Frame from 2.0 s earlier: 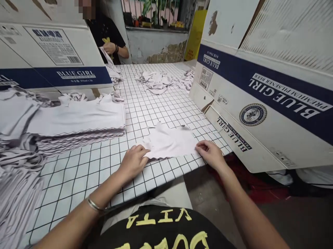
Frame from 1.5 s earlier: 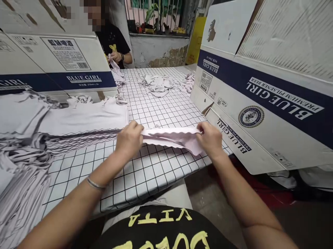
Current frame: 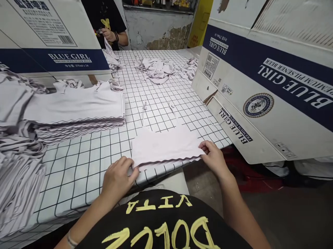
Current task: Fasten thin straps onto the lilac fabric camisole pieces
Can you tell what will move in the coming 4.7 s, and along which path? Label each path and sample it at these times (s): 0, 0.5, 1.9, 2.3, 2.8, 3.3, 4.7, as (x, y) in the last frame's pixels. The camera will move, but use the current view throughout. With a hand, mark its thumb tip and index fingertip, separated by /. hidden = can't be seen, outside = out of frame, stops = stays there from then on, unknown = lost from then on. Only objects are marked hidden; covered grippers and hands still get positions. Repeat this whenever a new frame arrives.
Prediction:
lilac camisole with thin straps: (166, 147) (159, 149) (157, 153) (162, 152) (158, 156) stops
left hand: (135, 166)/(133, 167) (148, 137)/(146, 136) (156, 118)/(166, 115) (154, 142)/(150, 140) (156, 144)/(153, 146) (155, 144)/(151, 146) (153, 147)/(153, 146)
right hand: (203, 154)/(199, 148) (172, 156)/(167, 143) (155, 131)/(157, 133) (159, 121)/(162, 122) (152, 137)/(156, 138) (152, 141)/(157, 141) (153, 142)/(156, 140)

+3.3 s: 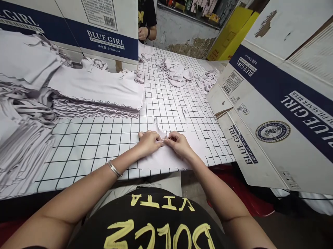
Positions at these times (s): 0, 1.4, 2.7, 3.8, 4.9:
left hand: (165, 143)/(160, 144) (162, 145)/(162, 144) (188, 110)/(183, 112) (201, 111)/(199, 109) (194, 129)/(191, 133)
right hand: (164, 139)/(168, 141) (164, 141)/(168, 140) (179, 143)/(180, 140) (194, 116)/(195, 119) (208, 153)/(202, 153)

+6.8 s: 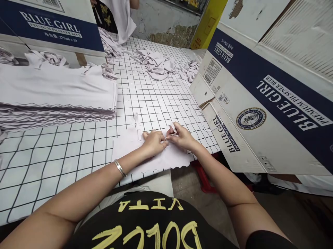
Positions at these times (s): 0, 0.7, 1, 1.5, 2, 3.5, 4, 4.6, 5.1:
lilac camisole with thin straps: (153, 156) (153, 157) (154, 153) (150, 150) (151, 149) (30, 72) (66, 73) (54, 83) (54, 83)
lilac camisole with thin straps: hidden hidden hidden hidden hidden hidden hidden (160, 104) (167, 134)
left hand: (169, 142)/(166, 145) (168, 142)/(166, 146) (166, 145)/(168, 142) (169, 172)/(174, 157) (173, 181)/(180, 161) (3, 80)/(6, 74) (56, 74)/(36, 58) (126, 127)/(133, 113) (171, 109)/(165, 106)
right hand: (168, 138)/(173, 133) (170, 140)/(171, 138) (169, 135)/(169, 133) (157, 129)/(166, 128) (171, 111)/(177, 109) (104, 94)/(112, 89) (114, 75)/(114, 72) (166, 138)/(163, 135) (178, 135)/(182, 132)

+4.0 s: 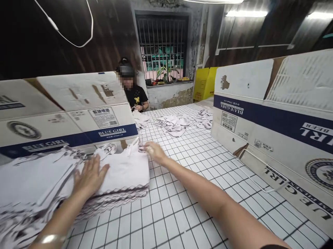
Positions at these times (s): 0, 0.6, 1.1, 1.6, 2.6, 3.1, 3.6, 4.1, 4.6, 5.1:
lilac camisole with thin straps: (117, 170) (108, 184) stops
lilac camisole with thin straps: hidden (192, 175) (213, 213) (206, 203) (207, 213) (209, 157) (210, 209) (208, 216) (213, 239) outside
left hand: (107, 164)/(98, 155) (165, 216)/(168, 193) (203, 171)/(195, 167) (185, 157)/(188, 155) (181, 176)/(183, 175) (175, 138)/(176, 134) (173, 203)/(172, 195) (190, 197)/(185, 192) (193, 197)/(184, 189) (236, 233)/(225, 214)
right hand: (146, 151)/(144, 147) (214, 221)/(208, 215) (229, 212)/(233, 206) (212, 207)/(214, 197) (239, 218)/(228, 205) (245, 151)/(248, 147) (256, 208)/(251, 200) (223, 206)/(223, 197) (237, 202)/(231, 193) (247, 221)/(246, 216)

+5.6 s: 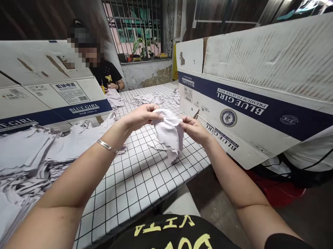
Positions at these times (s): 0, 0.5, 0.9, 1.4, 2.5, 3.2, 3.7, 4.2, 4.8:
lilac camisole with thin straps: (169, 133) (162, 135) (151, 129) (150, 134) (161, 124) (152, 104) (158, 102) (165, 138) (165, 164)
left hand: (165, 120)/(162, 115) (165, 114)/(161, 118) (158, 107)/(155, 107) (154, 109)/(148, 108) (134, 126)/(128, 129) (115, 92)/(112, 94) unknown
right hand: (179, 126)/(179, 126) (178, 124)/(182, 123) (164, 138)/(164, 123) (158, 122)/(159, 119) (188, 117)/(189, 119) (190, 95)/(192, 89) (185, 95)/(185, 88) (186, 132)/(187, 125) (173, 161)/(176, 162)

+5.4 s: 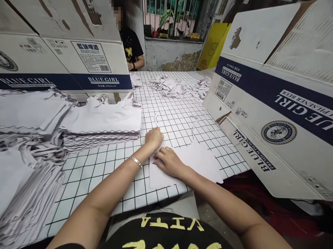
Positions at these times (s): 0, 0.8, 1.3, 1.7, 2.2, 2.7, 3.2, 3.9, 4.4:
lilac camisole with thin straps: (186, 163) (178, 168) (179, 165) (175, 168) (180, 173) (178, 170) stops
left hand: (161, 133)/(160, 133) (173, 181)/(175, 164) (172, 181)/(174, 164) (162, 141)/(171, 146) (173, 146)/(178, 149) (173, 156)/(167, 155) (173, 158)/(170, 160) stops
right hand: (155, 164)/(156, 161) (156, 126)/(158, 122) (160, 104)/(160, 101) (175, 167)/(164, 168) (169, 163)/(166, 161) (182, 146)/(182, 145) (175, 152)/(177, 149) (173, 156)/(175, 154) (170, 156)/(174, 154)

